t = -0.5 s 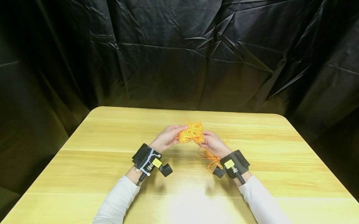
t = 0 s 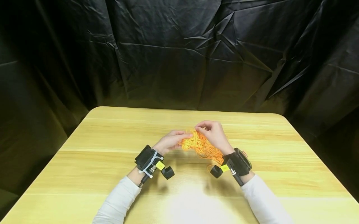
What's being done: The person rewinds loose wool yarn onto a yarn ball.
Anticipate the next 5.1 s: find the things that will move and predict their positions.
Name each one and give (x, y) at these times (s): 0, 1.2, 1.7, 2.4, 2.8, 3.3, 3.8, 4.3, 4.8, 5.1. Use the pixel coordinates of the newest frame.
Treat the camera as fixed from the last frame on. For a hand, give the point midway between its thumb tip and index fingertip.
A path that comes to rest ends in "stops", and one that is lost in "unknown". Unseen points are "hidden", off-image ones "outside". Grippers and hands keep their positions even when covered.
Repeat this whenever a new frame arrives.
orange yarn ball: (194, 142) (191, 134) (193, 142) (187, 125) (193, 134) (194, 144) (189, 136) (178, 126) (172, 122) (181, 127)
loose orange yarn: (213, 154) (213, 156) (214, 153) (213, 156) (213, 156) (215, 153) (215, 154) (217, 156) stops
left hand: (189, 137) (185, 129) (188, 138) (178, 122) (186, 130) (189, 139) (181, 131) (169, 123) (163, 119) (173, 121)
right hand: (191, 128) (194, 137) (192, 127) (192, 133) (197, 139) (192, 131) (191, 129) (213, 121) (235, 135) (198, 133)

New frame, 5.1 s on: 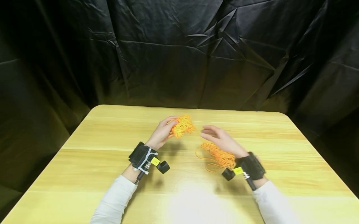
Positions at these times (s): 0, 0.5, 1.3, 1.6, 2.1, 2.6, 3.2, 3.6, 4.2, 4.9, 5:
orange yarn ball: (182, 126) (179, 125) (188, 142) (189, 143) (185, 133) (185, 127) (191, 140) (191, 141) (186, 126) (191, 138) (191, 139)
loose orange yarn: (219, 156) (215, 159) (214, 154) (214, 153) (212, 154) (214, 160) (213, 152) (213, 153) (223, 154) (215, 157) (215, 156)
left hand: (174, 120) (172, 120) (183, 135) (184, 136) (179, 127) (177, 124) (185, 135) (185, 135) (177, 122) (186, 133) (186, 134)
right hand: (199, 132) (186, 138) (190, 134) (190, 130) (188, 131) (185, 139) (191, 129) (188, 128) (184, 138) (192, 139) (192, 136)

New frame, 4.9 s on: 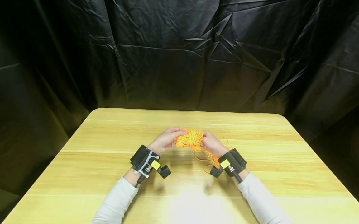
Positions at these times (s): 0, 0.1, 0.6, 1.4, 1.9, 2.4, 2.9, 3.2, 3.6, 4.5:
orange yarn ball: (189, 139) (190, 141) (189, 143) (185, 129) (186, 138) (186, 140) (185, 144) (185, 143) (184, 138) (188, 133)
left hand: (184, 134) (184, 135) (183, 138) (176, 125) (182, 131) (183, 134) (183, 138) (183, 138) (181, 133) (181, 128)
right hand: (191, 141) (190, 138) (189, 128) (186, 141) (190, 140) (189, 136) (186, 131) (184, 130) (186, 130) (192, 132)

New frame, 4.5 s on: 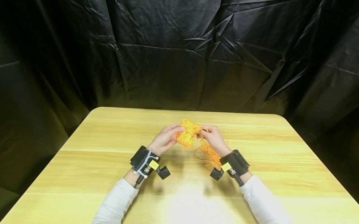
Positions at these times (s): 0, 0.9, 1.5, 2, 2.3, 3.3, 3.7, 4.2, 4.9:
orange yarn ball: (188, 133) (174, 120) (188, 124) (185, 128) (190, 136) (188, 128) (189, 129) (190, 133) (194, 140)
loose orange yarn: (211, 155) (214, 158) (216, 157) (211, 162) (213, 157) (209, 161) (211, 163) (214, 160) (214, 157)
left hand: (182, 128) (168, 116) (179, 120) (177, 125) (184, 128) (180, 124) (181, 126) (185, 131) (188, 135)
right hand: (192, 132) (203, 156) (183, 141) (182, 143) (190, 124) (185, 143) (183, 150) (187, 143) (196, 118)

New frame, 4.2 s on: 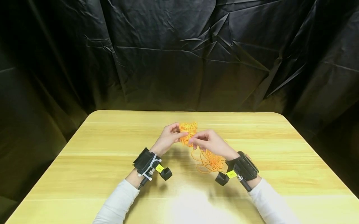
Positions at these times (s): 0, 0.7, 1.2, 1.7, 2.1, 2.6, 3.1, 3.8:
orange yarn ball: (188, 134) (193, 141) (191, 132) (184, 122) (191, 127) (186, 127) (193, 142) (191, 133)
left hand: (183, 132) (186, 136) (183, 129) (175, 120) (182, 124) (178, 125) (186, 136) (183, 128)
right hand: (186, 144) (194, 119) (192, 134) (186, 151) (179, 139) (185, 140) (190, 124) (187, 142)

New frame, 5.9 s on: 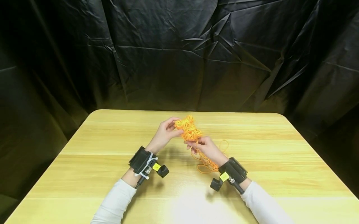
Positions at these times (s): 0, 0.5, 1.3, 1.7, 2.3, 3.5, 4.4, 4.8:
orange yarn ball: (188, 129) (185, 131) (193, 140) (190, 131) (185, 129) (192, 140) (184, 131) (188, 138)
left hand: (180, 126) (180, 129) (186, 135) (181, 127) (178, 127) (185, 135) (178, 129) (181, 135)
right hand: (183, 144) (185, 142) (192, 130) (185, 143) (183, 143) (190, 136) (185, 137) (191, 122)

